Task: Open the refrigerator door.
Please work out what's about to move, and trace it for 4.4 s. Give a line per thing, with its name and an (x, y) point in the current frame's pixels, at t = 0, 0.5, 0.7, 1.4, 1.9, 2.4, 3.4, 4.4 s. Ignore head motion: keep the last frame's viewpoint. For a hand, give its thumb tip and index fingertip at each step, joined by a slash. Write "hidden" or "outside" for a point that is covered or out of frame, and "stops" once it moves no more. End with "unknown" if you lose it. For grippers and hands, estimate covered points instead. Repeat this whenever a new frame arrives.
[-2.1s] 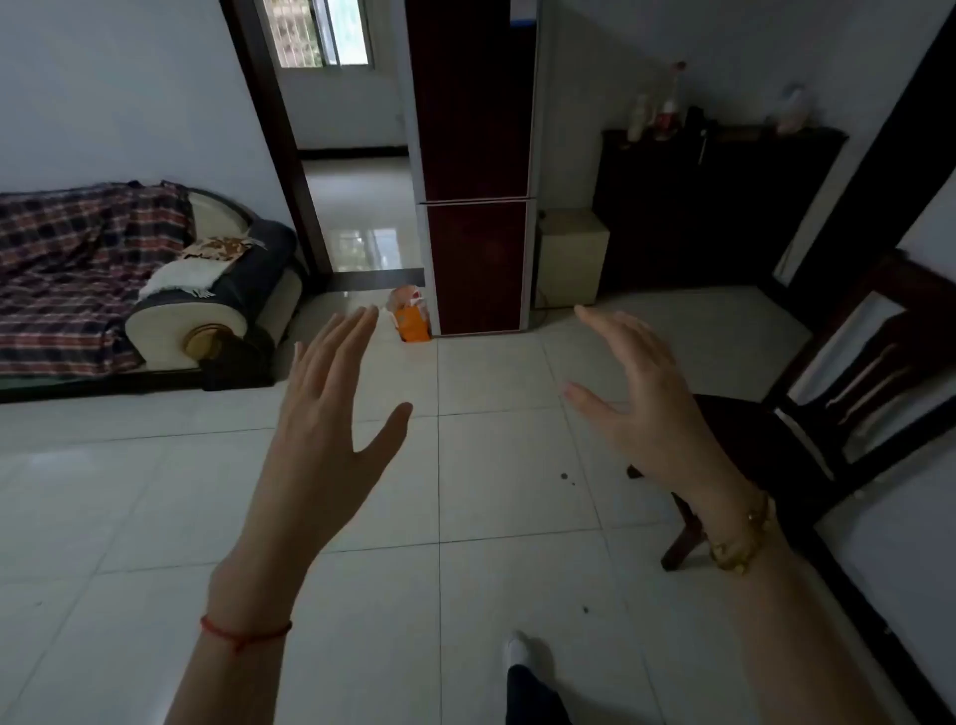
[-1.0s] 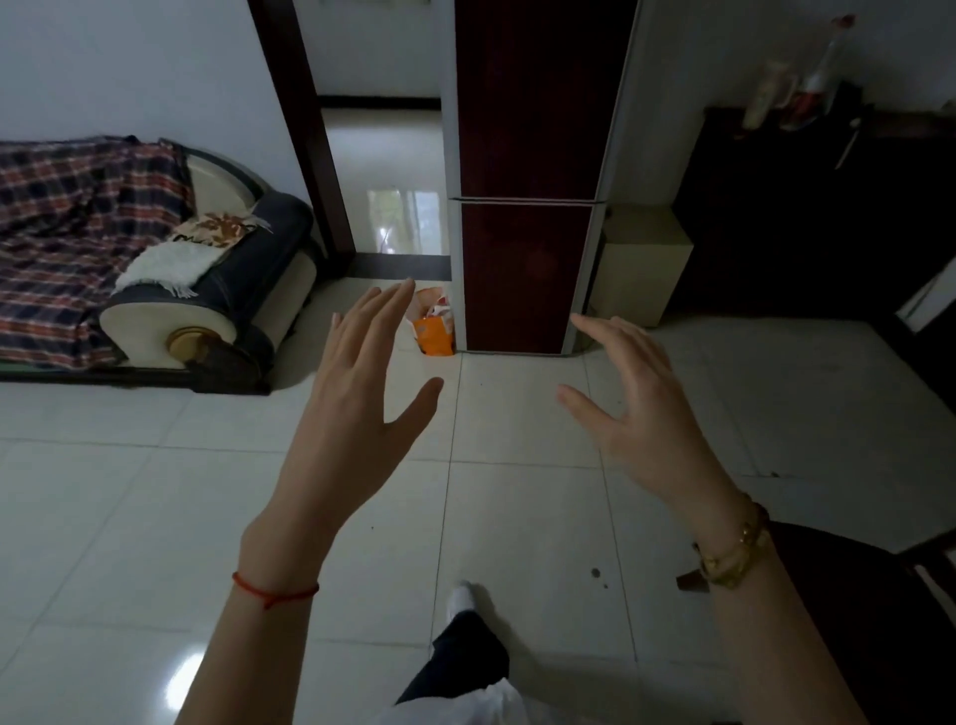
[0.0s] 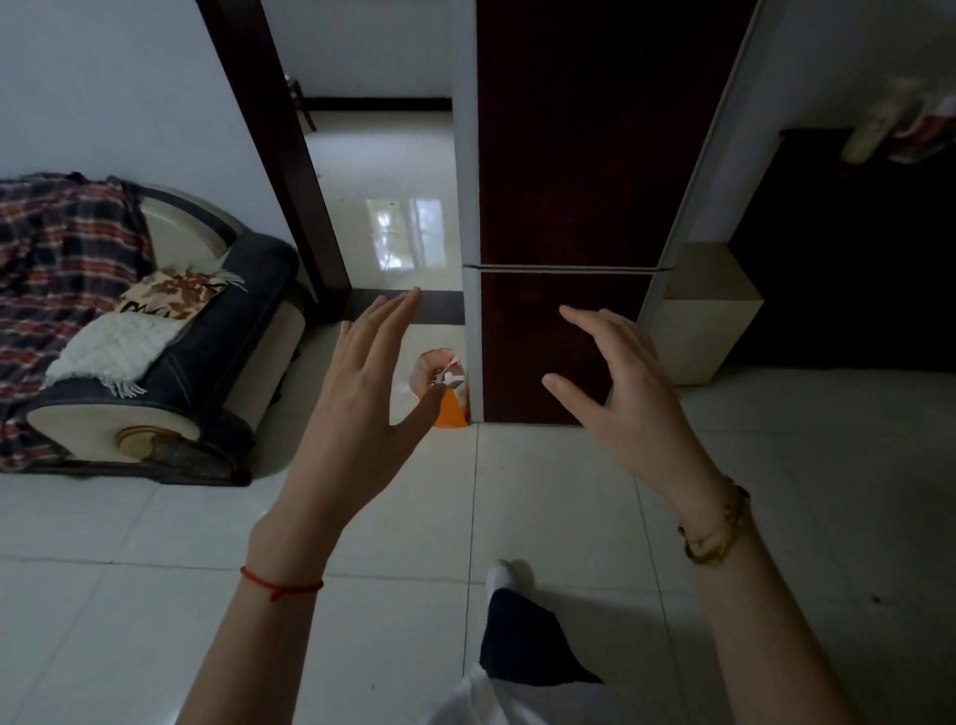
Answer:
dark red upper refrigerator door: (597, 120) (597, 120) (597, 120) (597, 120) (607, 43) (611, 40) (657, 106) (785, 109)
left hand: (442, 389)/(410, 292) (448, 203)/(424, 136) (456, 180)/(434, 123) (451, 99)/(429, 68) (462, 91)/(452, 65) (457, 93)/(452, 74) (498, 75)/(510, 56) (655, 151)/(683, 115)
right hand: (550, 377)/(564, 309) (508, 186)/(516, 144) (501, 165)/(508, 128) (457, 92)/(474, 50) (453, 77)/(466, 29) (451, 69)/(469, 33) (523, 105)/(550, 58) (732, 146)/(769, 70)

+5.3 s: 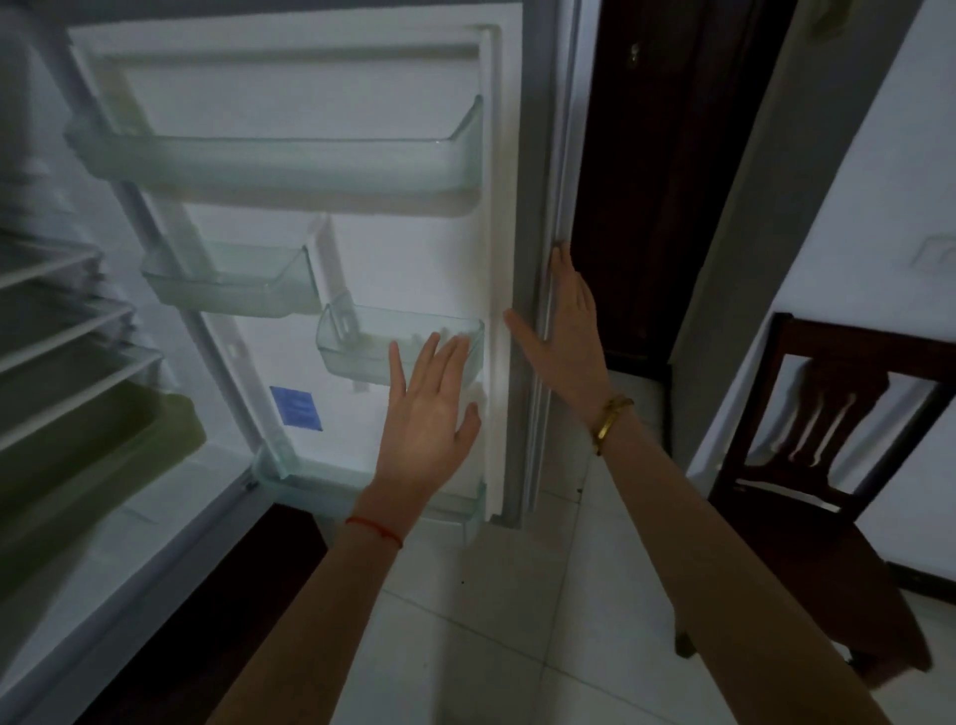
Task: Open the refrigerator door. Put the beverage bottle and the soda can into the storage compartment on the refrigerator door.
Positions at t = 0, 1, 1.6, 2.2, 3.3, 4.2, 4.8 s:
dark red upper refrigerator door: (351, 269) (362, 221) (373, 211) (395, 212) (431, 240) (431, 240) hidden
left hand: (470, 401)/(459, 341) (501, 300)/(494, 263) (488, 277)/(479, 240) (492, 287)/(478, 238) (381, 467)/(307, 429) outside outside
right hand: (507, 309)/(562, 251) (520, 226)/(536, 191) (494, 206)/(504, 166) (502, 213)/(511, 175) (405, 395)/(376, 353) outside outside

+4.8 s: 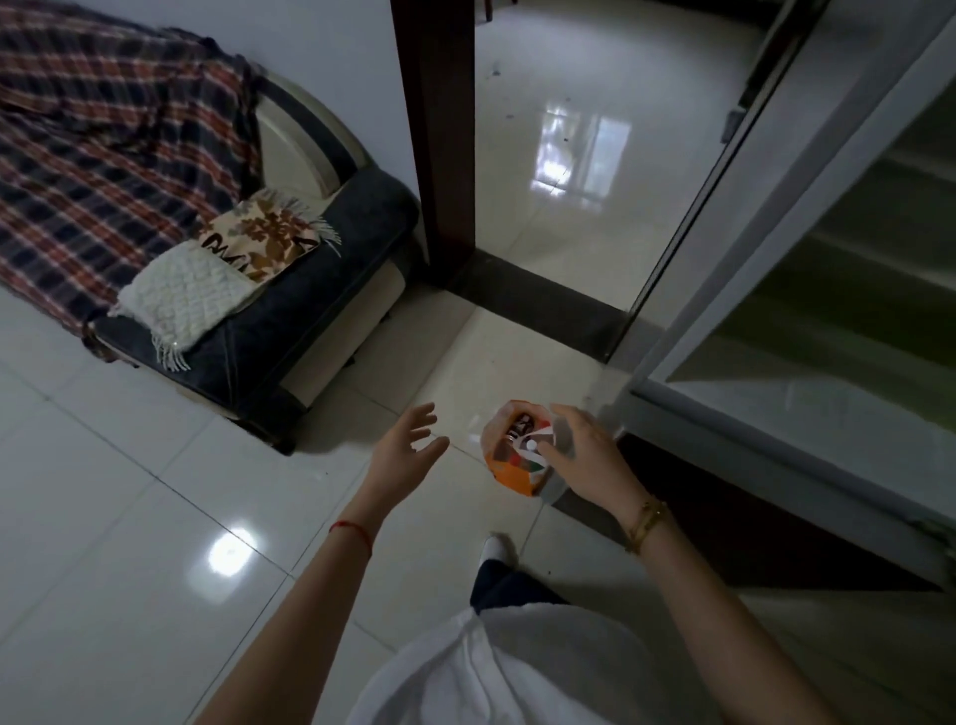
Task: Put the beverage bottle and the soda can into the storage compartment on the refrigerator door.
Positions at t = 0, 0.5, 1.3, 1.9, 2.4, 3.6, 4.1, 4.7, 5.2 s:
orange and white plastic bag: (517, 447) (517, 447) (515, 430) (512, 422) (501, 418) (458, 363) (494, 467) (674, 663) outside
blue Pepsi can: (520, 426) (520, 426) (520, 426) (520, 426) (504, 420) (448, 376) (513, 436) (650, 535) (792, 629)
red-capped water bottle with red and white label: hidden hidden (535, 416) (535, 416) (522, 414) (504, 352) (595, 459) (709, 596) (868, 680)
green-capped water bottle: hidden hidden hidden (526, 448) (511, 442) (500, 403) (536, 541) outside hidden
red-capped water bottle with red and blue label: hidden hidden (510, 446) (510, 446) (491, 454) (471, 405) hidden hidden hidden
left hand: (447, 437)/(433, 407) (448, 378)/(441, 378) (476, 423)/(467, 434) (487, 402)/(486, 409) (489, 402)/(489, 410) (433, 241)/(453, 260) (549, 281)/(569, 309) (881, 458)/(883, 502) outside
right hand: (539, 445)/(545, 409) (524, 383)/(527, 366) (513, 438)/(533, 437) (526, 424)/(526, 434) (534, 430)/(536, 433) (528, 360)/(540, 379) (601, 458)/(588, 475) (735, 582)/(723, 583) (916, 671)/(885, 662)

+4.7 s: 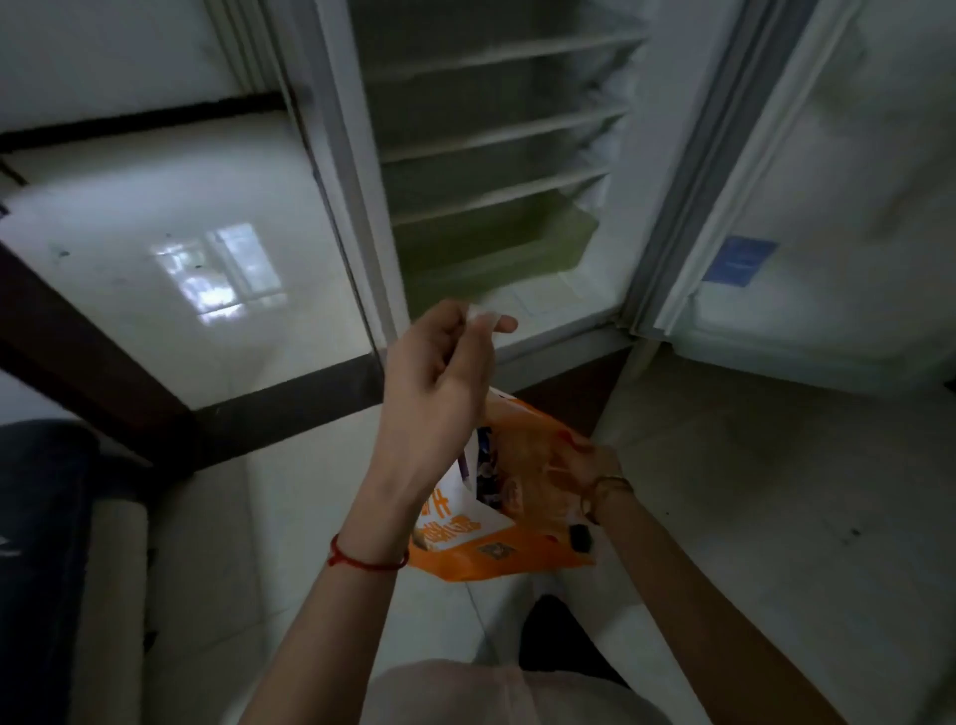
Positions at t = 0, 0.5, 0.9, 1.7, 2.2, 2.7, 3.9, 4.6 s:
orange and white plastic bag: (500, 501) (667, 429) (751, 358) (777, 318) (765, 303) (768, 303) (759, 334) (794, 319)
blue Pepsi can: (487, 466) (636, 412) (699, 350) (735, 324) (721, 311) (727, 311) (669, 367) outside
red-capped water bottle with red and white label: (550, 463) (623, 423) (688, 377) (824, 269) (770, 267) (743, 281) (774, 262) (774, 262)
green-capped water bottle: (568, 529) hidden hidden (814, 333) (796, 336) (796, 341) hidden (829, 342)
red-capped water bottle with red and blue label: hidden hidden hidden hidden (768, 338) (769, 343) hidden (792, 328)
red-capped clear bottle with red label: hidden hidden hidden hidden (739, 262) (747, 263) (743, 282) hidden
left hand: (481, 310)/(509, 329) (637, 266)/(656, 283) (696, 222)/(714, 229) (728, 189)/(751, 199) (724, 192)/(744, 206) (729, 198)/(750, 213) (738, 190)/(760, 205) (766, 173)/(784, 188)
right hand: (551, 440)/(551, 449) (642, 393)/(634, 403) (699, 352)/(712, 361) (893, 220)/(897, 209) (806, 224)/(805, 224) (759, 245)/(770, 239) (677, 382)/(668, 326) outside

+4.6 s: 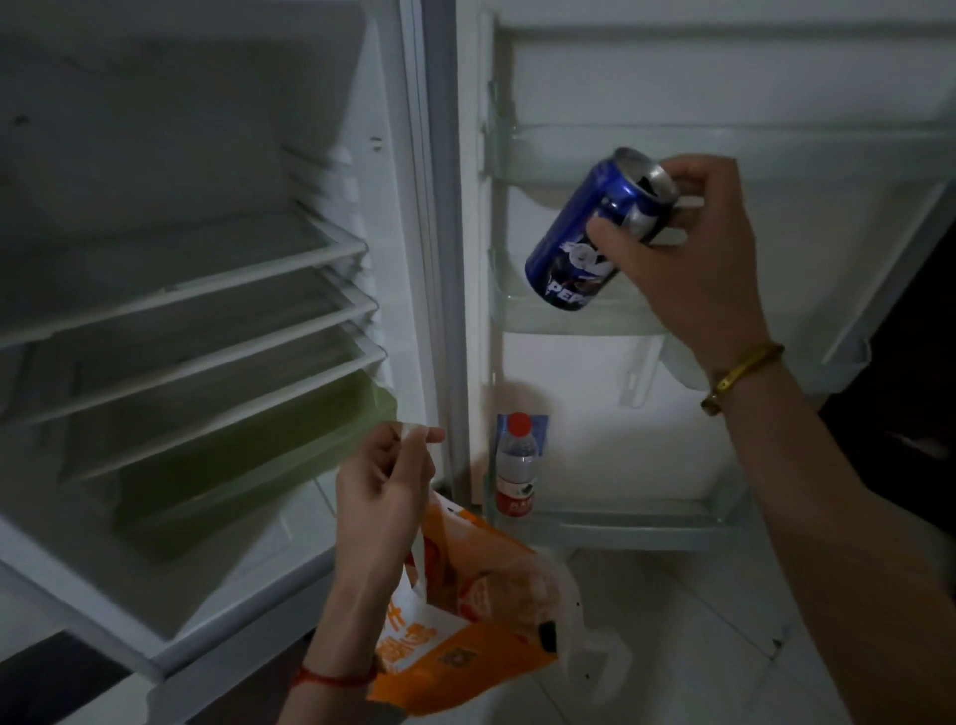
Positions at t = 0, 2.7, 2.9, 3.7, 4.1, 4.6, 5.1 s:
orange and white plastic bag: (466, 613) (438, 641) (419, 631) (468, 631) (525, 600) (581, 584) (610, 585)
blue Pepsi can: (600, 229) (546, 249) stops
green-capped water bottle: (530, 616) hidden hidden (570, 513) (590, 456) (566, 467) (562, 476)
red-capped water bottle with red and blue label: (490, 601) (464, 633) (449, 622) (494, 622) (570, 589) (631, 571) (660, 570)
red-capped clear bottle with red label: hidden (408, 599) (385, 596) (441, 587) (491, 570) (552, 561) (576, 562)
left hand: (412, 428)/(440, 438) (388, 475)/(418, 485) (360, 468)/(390, 477) (434, 459)/(460, 475) (449, 453)/(481, 464) (506, 453)/(536, 461) (528, 454)/(559, 457)

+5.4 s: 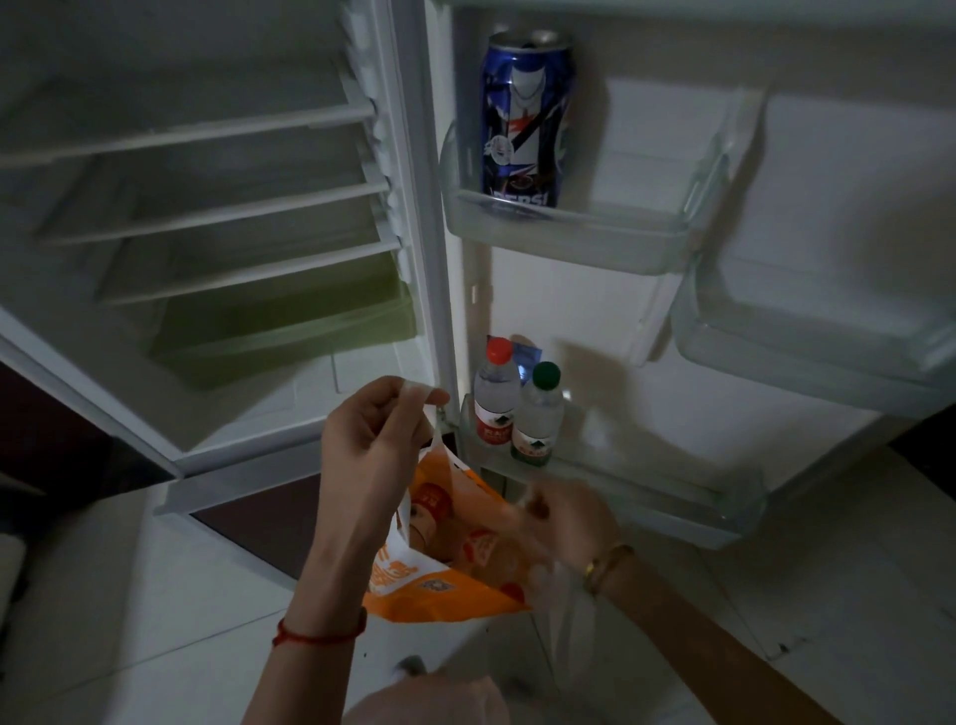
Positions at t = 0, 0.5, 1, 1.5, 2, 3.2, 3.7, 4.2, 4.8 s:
orange and white plastic bag: (451, 546) (494, 565) (519, 606) (474, 595) (441, 579) (446, 589) (449, 604) (447, 595) (463, 559)
red-capped water bottle with red and blue label: (490, 558) (518, 570) (540, 556) (602, 497) (614, 426) (586, 440) stops
red-capped clear bottle with red label: (429, 514) (469, 539) (499, 581) (456, 561) (416, 547) (432, 556) (436, 547) (438, 542) (531, 532)
left hand: (417, 382)/(453, 401) (444, 401)/(480, 414) (432, 422)/(470, 427) (432, 416)/(466, 422) (390, 406)/(423, 412) (420, 411)/(454, 424) (437, 417)/(474, 435) (411, 415)/(449, 428) (444, 394)/(477, 406)
right hand: (508, 507)/(533, 521) (497, 559)/(476, 580) (538, 556)/(554, 557) (609, 439)/(639, 444) (627, 392)/(655, 389) (491, 548)/(500, 563) unknown

